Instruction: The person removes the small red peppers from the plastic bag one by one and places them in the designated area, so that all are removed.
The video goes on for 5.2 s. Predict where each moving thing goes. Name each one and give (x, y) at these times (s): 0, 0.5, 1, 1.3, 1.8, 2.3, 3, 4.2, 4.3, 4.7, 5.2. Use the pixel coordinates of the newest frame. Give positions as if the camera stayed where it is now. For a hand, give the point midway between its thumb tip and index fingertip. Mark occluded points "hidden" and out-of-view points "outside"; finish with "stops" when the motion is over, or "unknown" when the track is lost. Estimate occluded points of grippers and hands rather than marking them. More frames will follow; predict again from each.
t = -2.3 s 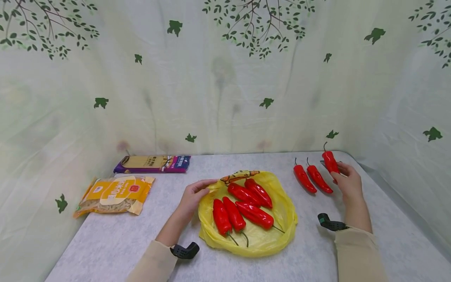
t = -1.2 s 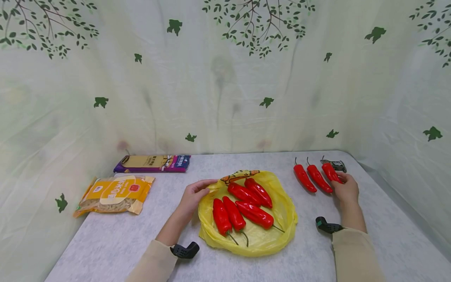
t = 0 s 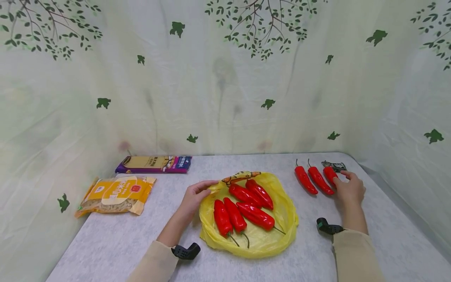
right hand: (334, 175) (335, 160) (321, 146) (312, 144) (287, 149) (261, 169) (248, 200) (244, 213) stops

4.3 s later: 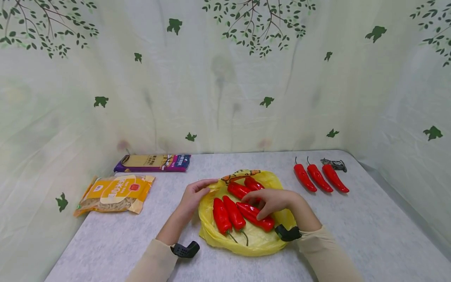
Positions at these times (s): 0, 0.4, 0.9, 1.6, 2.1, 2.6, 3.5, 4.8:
red chili pepper: (256, 216) (255, 216) (256, 217) (256, 204) (263, 191) (288, 182) (314, 191) (323, 204)
right hand: (243, 211) (241, 211) (242, 211) (243, 199) (252, 185) (276, 176) (303, 186) (313, 200)

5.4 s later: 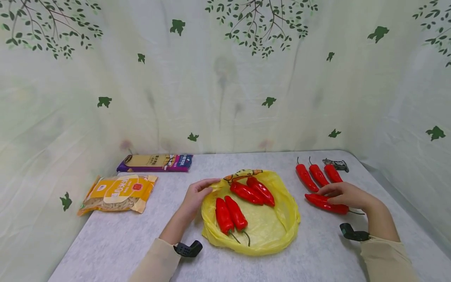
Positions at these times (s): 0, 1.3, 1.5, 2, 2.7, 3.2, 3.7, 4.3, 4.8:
left hand: (209, 184) (211, 184) (211, 185) (208, 182) (211, 183) (207, 178) (208, 179) (217, 205) (219, 217)
right hand: (315, 199) (296, 173) (285, 171) (269, 177) (265, 179) (261, 181) stops

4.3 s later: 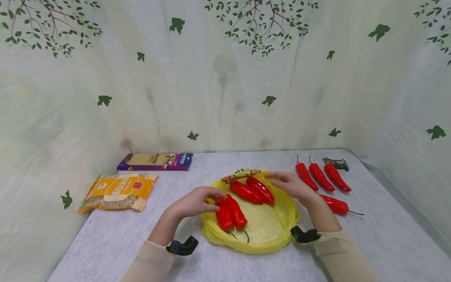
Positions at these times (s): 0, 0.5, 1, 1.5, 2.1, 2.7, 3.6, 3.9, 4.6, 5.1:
red chili pepper: (224, 215) (224, 219) (227, 219) (227, 220) (233, 214) (231, 205) (218, 184) (211, 179) (193, 172) (181, 169)
left hand: (217, 204) (219, 216) (222, 220) (222, 220) (226, 214) (228, 206) (213, 181) (206, 175) (187, 166) (175, 164)

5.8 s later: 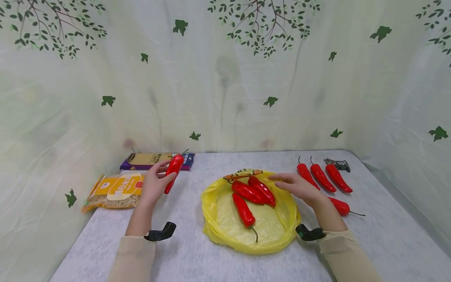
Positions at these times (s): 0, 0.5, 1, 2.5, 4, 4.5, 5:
red chili pepper: (173, 171) (167, 178) (169, 185) stops
left hand: (167, 165) (161, 171) (163, 180) (164, 182) (200, 170) (220, 183) (235, 198)

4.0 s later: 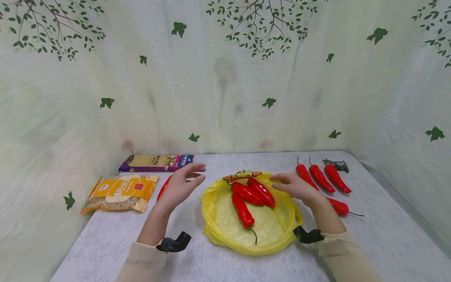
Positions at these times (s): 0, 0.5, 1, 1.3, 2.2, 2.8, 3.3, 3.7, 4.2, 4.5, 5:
red chili pepper: (243, 211) (243, 211) (243, 211) (244, 213) (243, 217) (244, 221) (244, 220) (244, 213) (239, 202) (234, 194) (221, 182)
left hand: (199, 171) (219, 184) (234, 199) (238, 205) (237, 213) (238, 219) (238, 217) (237, 211) (233, 199) (228, 192) (215, 179)

